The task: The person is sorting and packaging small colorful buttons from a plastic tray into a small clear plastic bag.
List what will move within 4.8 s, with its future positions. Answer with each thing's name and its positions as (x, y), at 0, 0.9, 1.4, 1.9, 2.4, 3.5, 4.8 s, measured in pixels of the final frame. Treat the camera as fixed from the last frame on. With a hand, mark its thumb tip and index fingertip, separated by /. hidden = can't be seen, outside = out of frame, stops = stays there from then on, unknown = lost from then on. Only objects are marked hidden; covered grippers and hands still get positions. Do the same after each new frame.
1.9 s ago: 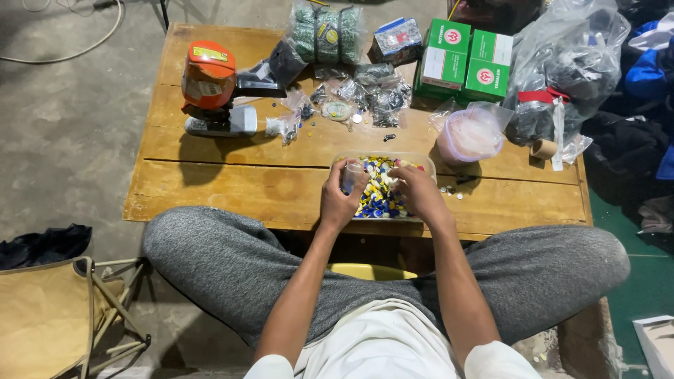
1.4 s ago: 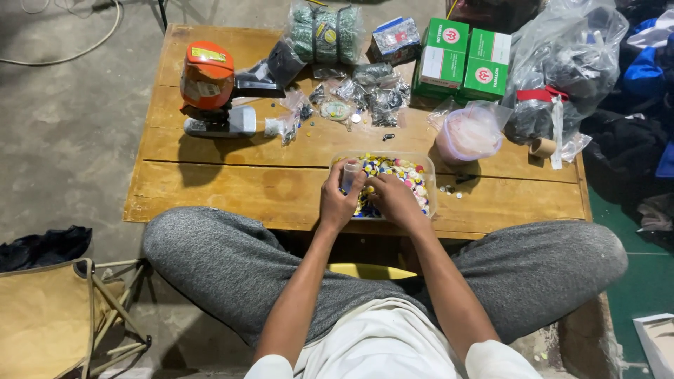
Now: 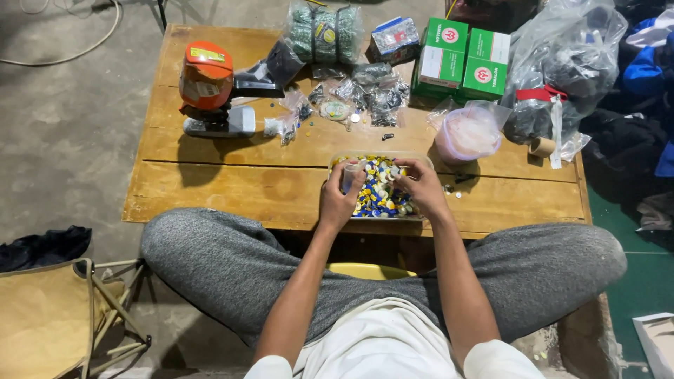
small clear plastic bag: (352, 177) (353, 180) (353, 181) (351, 183) (353, 182) (350, 179) (368, 186)
large pale gray button: hidden (403, 175) (469, 180) (481, 191) stops
left hand: (366, 174)/(358, 163) (370, 180)/(361, 167) (368, 179)/(359, 166) (368, 181)/(359, 169) (368, 179)/(361, 168) (365, 176)/(359, 167) (383, 196)/(375, 172)
right hand: (396, 177)/(396, 159) (403, 179)/(400, 172) (470, 182)/(474, 176) (483, 192)/(484, 186) (446, 183)/(438, 180) (399, 179)/(390, 167) (385, 177)/(385, 168)

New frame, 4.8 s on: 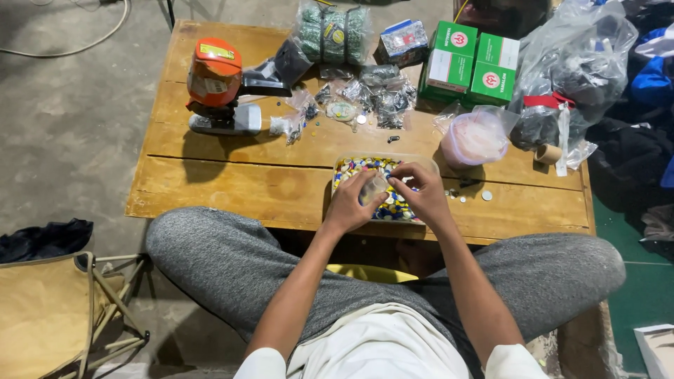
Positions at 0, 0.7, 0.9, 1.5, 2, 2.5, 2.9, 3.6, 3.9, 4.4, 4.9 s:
small clear plastic bag: (373, 188) (370, 190) (369, 191) (356, 173) (358, 178) (362, 184) (374, 192) (377, 187) stops
left hand: (387, 198)/(380, 174) (387, 196)/(379, 175) (383, 195)/(377, 178) (375, 175)/(368, 159) (376, 180)/(367, 165) (379, 184)/(373, 170) (386, 203)/(380, 178) (378, 203)/(382, 179) (379, 201)/(381, 188) (383, 207)/(383, 190) (384, 211)/(382, 193)
right hand: (390, 180)/(390, 171) (390, 195)/(387, 186) (389, 203)/(389, 197) (395, 186)/(390, 179) (376, 199)/(371, 192) (392, 188)/(387, 179) (387, 182)/(387, 172) (394, 184)/(391, 178) (397, 182)/(393, 176) (397, 181)/(393, 175) (393, 185)/(392, 179)

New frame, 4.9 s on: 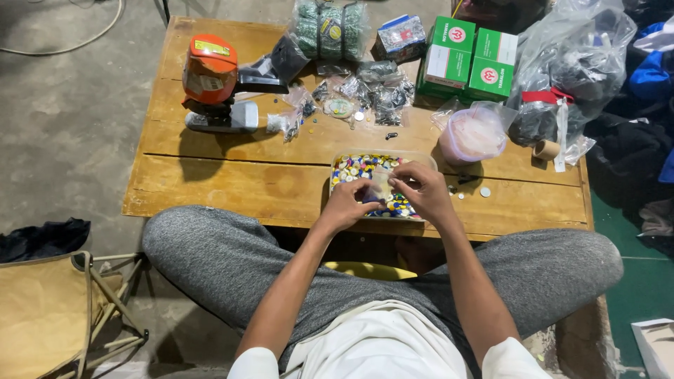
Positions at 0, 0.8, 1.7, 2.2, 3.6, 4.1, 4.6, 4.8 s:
left hand: (383, 208)/(381, 190) (378, 208)/(377, 170) (381, 193)/(372, 171) stops
right hand: (391, 182)/(390, 176) (378, 190)/(384, 191) (388, 181)/(389, 170) (379, 198)/(372, 186) (386, 177)/(382, 172) (390, 181)/(383, 171) (395, 173)/(390, 164) (402, 175)/(392, 164)

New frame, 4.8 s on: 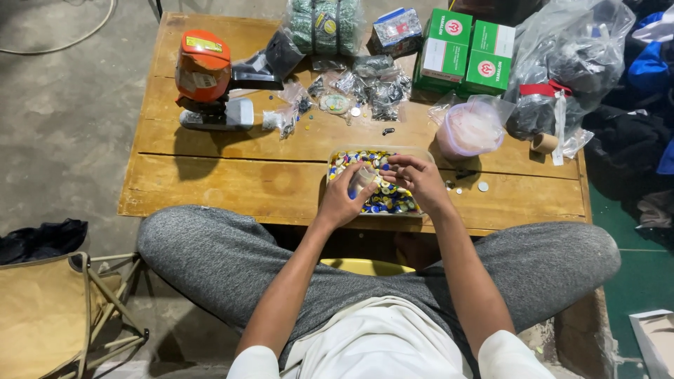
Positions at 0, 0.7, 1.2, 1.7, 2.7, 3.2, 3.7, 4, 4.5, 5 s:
right hand: (399, 171)/(389, 159) (381, 178)/(380, 168) (387, 174)/(382, 163) (400, 177)/(390, 165) (398, 178)/(387, 163) (392, 176)/(388, 168) (394, 172)/(388, 165) (399, 168)/(394, 158) (388, 177)/(385, 167) (383, 181)/(379, 167)

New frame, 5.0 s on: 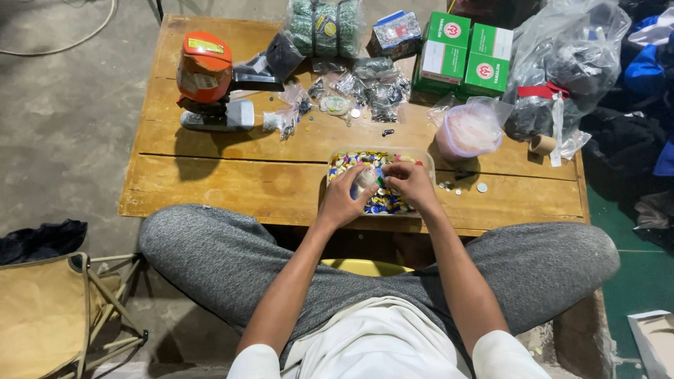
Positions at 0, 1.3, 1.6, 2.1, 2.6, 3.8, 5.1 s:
small blue and white button: hidden (394, 171) (390, 173) (382, 172) (380, 172) (378, 176) hidden
left hand: (378, 189)/(369, 169) (378, 190)/(369, 170) (378, 190)/(369, 169) (378, 189)/(370, 170) (377, 189)/(373, 171) (382, 198)/(375, 171) (374, 203)/(375, 191)
right hand: (383, 181)/(379, 168) (396, 174)/(390, 162) (390, 173)/(389, 160) (389, 175)/(384, 166) (385, 170)/(382, 161) (385, 178)/(383, 171) (387, 180)/(385, 174)

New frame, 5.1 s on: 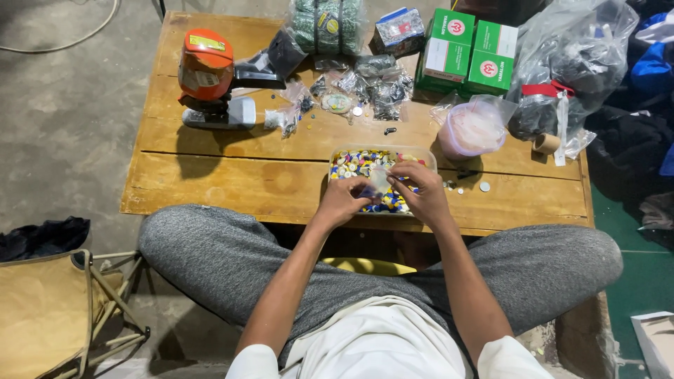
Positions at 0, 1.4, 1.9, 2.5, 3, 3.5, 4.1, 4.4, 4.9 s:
left hand: (375, 202)/(377, 190) (379, 205)/(376, 189) (376, 201)/(377, 190) (376, 202)/(381, 190) (375, 199)/(379, 185) (378, 194)/(369, 182) (384, 202)/(374, 160) (376, 190)/(377, 167) (381, 196)/(378, 175)
right hand: (389, 179)/(387, 173) (391, 174)/(391, 171) (389, 176)/(388, 172) (394, 174)/(394, 173) (392, 175)/(395, 173) (402, 166)/(404, 168) (378, 186)/(383, 186) stops

